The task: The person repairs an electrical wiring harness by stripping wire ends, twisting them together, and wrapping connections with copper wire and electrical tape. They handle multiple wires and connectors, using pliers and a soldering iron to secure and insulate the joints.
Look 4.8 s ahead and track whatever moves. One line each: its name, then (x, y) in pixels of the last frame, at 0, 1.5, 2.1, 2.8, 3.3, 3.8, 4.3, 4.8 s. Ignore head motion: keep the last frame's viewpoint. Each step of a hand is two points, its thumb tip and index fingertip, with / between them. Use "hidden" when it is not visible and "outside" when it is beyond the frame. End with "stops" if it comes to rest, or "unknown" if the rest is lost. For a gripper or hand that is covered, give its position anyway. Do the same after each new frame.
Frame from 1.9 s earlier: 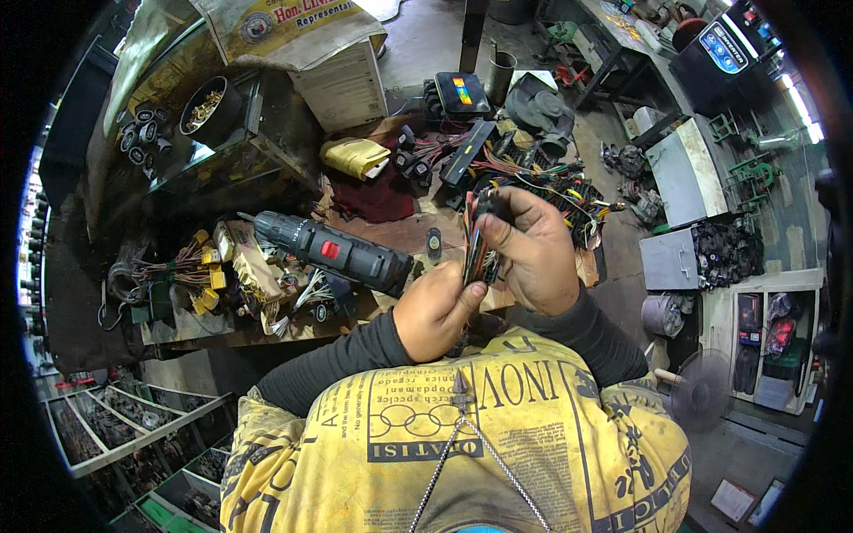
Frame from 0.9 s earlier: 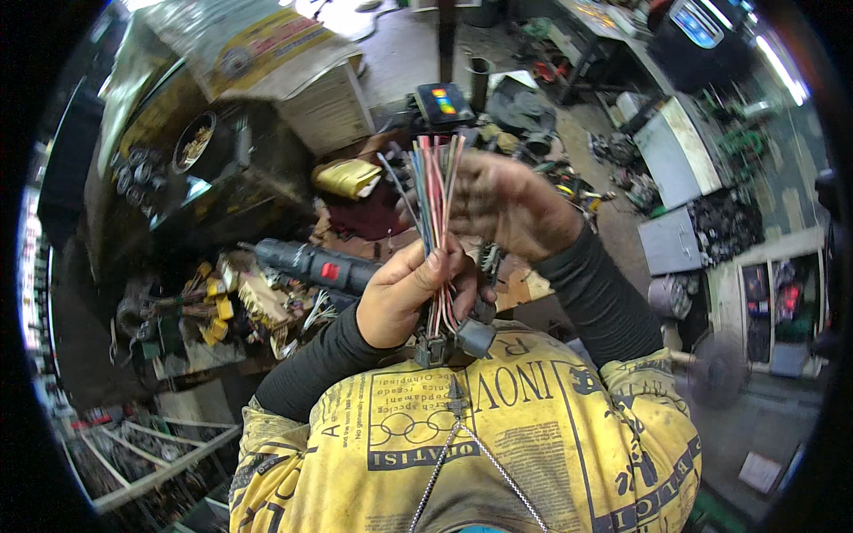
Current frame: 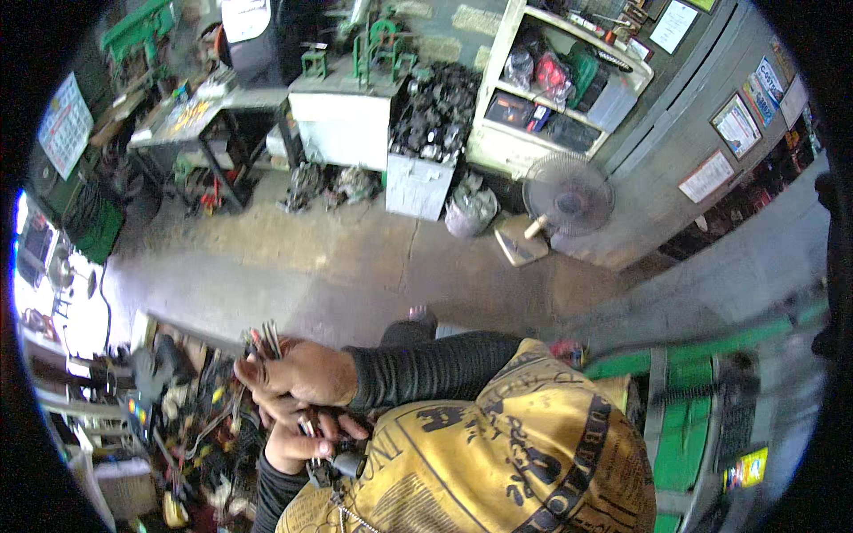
bundle of colored wires with connectors: (296, 406) (546, 69) (484, 92) (445, 217) (401, 358) (312, 412) outside outside
spool of copper wire: hidden (607, 20) (608, 42) (521, 75) (306, 219) (254, 337) (267, 425) (218, 478)
left hand: (326, 449)/(325, 435) (542, 80)/(537, 85) (493, 96)/(494, 107) (460, 214)/(465, 221) (409, 340)/(411, 327) (313, 403)/(330, 383) (316, 531)/(330, 512) outside
right hand: (241, 360)/(281, 398) (546, 51)/(541, 55) (603, 40)/(600, 32) unknown

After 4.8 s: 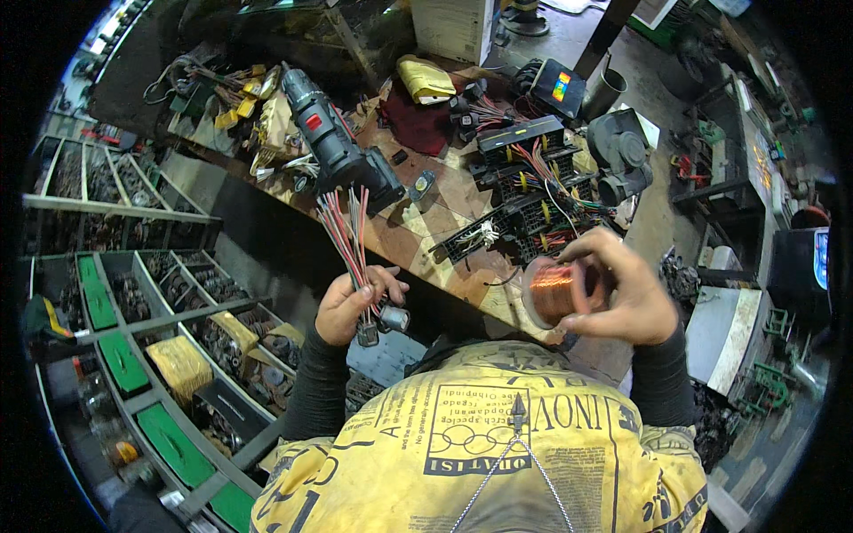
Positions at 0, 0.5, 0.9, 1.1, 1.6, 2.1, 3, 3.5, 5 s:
bundle of colored wires with connectors: (359, 269) (360, 302) (370, 293) (388, 274) hidden hidden (449, 346) (394, 313) (397, 310)
spool of copper wire: (562, 292) (492, 225) (454, 193) (455, 183) (455, 193) stops
yellow-handled cutting pliers: hidden hidden hidden hidden hidden outside (718, 517) (736, 471) (513, 298)
left hand: (372, 288)/(375, 302) (372, 324)/(379, 327) (381, 314)/(384, 319) (399, 295)/(401, 303) (510, 260)/(511, 258) (610, 312)/(595, 298) (449, 371)/(432, 365) (397, 324)/(393, 328) (399, 327)/(402, 325)
right hand: (567, 320)/(567, 254) (455, 189)/(451, 150) (461, 205)/(451, 160) (489, 194)/(496, 136) (750, 451)/(753, 449) outside unknown

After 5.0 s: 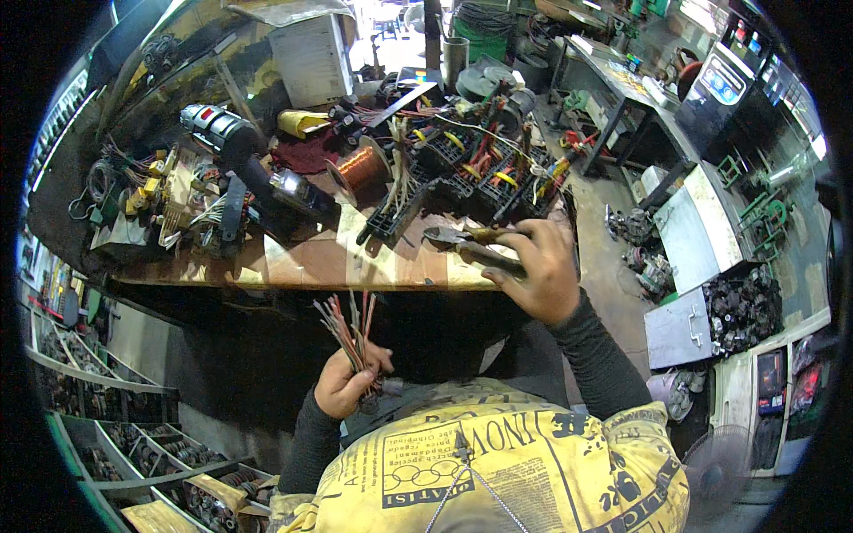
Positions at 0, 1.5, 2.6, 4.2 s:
bundle of colored wires with connectors: (359, 353) (284, 353) (313, 337) (336, 300)
spool of copper wire: (360, 169) (325, 126) (324, 149) (324, 149)
black fuse box wiring harness: (480, 167) (480, 167) (479, 167) (673, 199)
left hand: (370, 373)/(374, 373) (300, 361)/(310, 370) (330, 347)/(337, 355) (359, 316)/(359, 325)
right hand: (496, 268)/(505, 239) (329, 101)/(326, 105) (509, 145)/(520, 116) (738, 78)/(743, 81)

